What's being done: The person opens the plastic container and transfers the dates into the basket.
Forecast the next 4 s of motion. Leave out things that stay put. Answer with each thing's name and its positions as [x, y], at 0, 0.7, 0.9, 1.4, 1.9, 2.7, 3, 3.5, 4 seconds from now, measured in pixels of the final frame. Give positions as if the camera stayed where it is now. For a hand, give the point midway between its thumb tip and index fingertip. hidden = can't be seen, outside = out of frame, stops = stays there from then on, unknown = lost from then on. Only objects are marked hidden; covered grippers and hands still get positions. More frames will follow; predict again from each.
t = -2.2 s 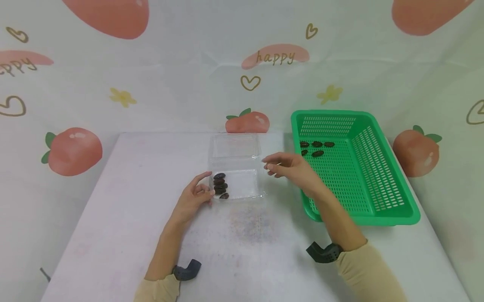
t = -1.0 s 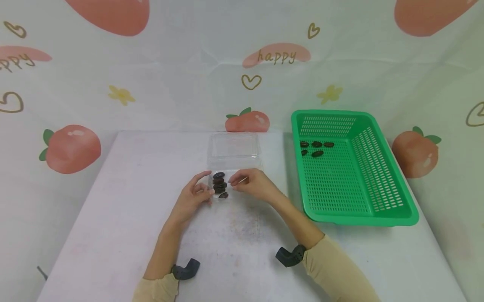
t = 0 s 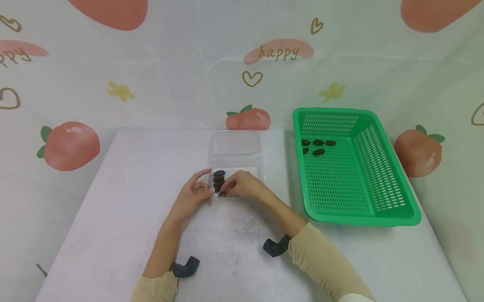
dark brown date: [222, 194] [223, 189] [224, 186] [225, 180] [242, 167] [269, 148] [278, 145] [297, 141] [316, 137]
right hand: [222, 195] [222, 189] [222, 187] [225, 180] [239, 168] [266, 149] [276, 145] [296, 141] [317, 136]

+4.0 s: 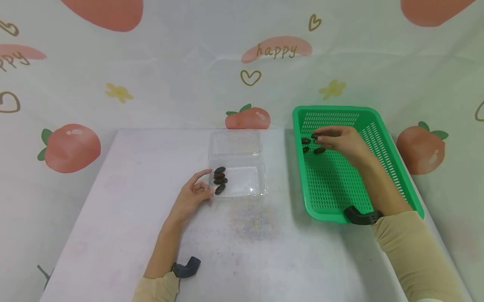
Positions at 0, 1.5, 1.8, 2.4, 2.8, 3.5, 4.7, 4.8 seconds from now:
dark brown date: [316, 136] [333, 143] [333, 147] stops
right hand: [317, 135] [336, 142] [334, 143] [336, 145] [337, 142] [323, 130] [269, 155] [263, 158]

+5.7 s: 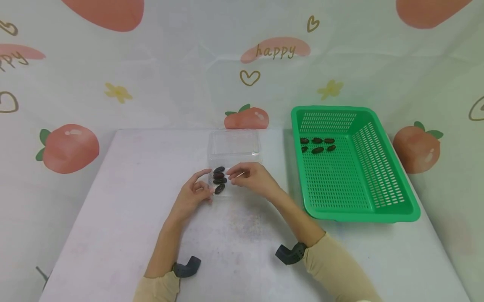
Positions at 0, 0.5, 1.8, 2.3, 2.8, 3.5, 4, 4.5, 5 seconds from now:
dark brown date: [219, 189] [219, 189] [218, 192] [220, 185] [225, 174] [247, 160] [278, 146] [307, 144] [312, 150]
right hand: [228, 178] [223, 181] [218, 191] [221, 184] [226, 173] [249, 160] [281, 147] [310, 143] [314, 149]

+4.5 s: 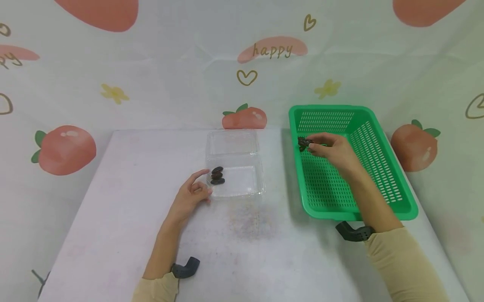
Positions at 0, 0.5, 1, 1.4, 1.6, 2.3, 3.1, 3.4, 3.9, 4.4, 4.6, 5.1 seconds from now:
dark brown date: [305, 143] [309, 149] [307, 155] [307, 159] stops
right hand: [308, 142] [312, 149] [309, 153] [309, 158] [309, 159] [311, 152] [296, 148] [285, 147] [259, 151] [234, 159] [228, 162] [221, 171]

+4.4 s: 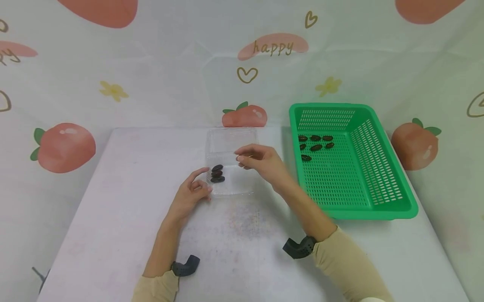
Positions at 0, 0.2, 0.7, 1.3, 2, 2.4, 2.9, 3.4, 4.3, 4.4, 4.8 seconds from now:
dark brown date: [218, 180] [218, 180] [218, 180] [218, 180] [216, 181] [216, 180] [218, 177] [226, 170] [265, 157] [271, 155] [291, 152]
right hand: [234, 157] [228, 160] [221, 169] [219, 176] [216, 182] [216, 180] [218, 176] [229, 168] [267, 156] [273, 155] [294, 150]

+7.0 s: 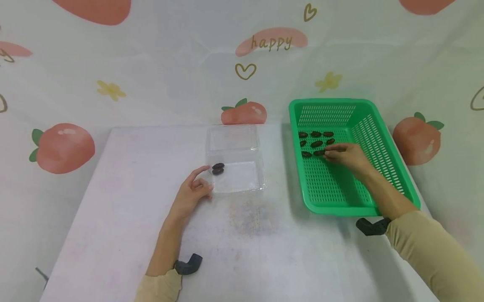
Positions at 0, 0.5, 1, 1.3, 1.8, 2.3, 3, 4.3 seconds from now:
right hand: [326, 151] [326, 153] [328, 146] [329, 139] [315, 140] [290, 143] [253, 147] [222, 166]

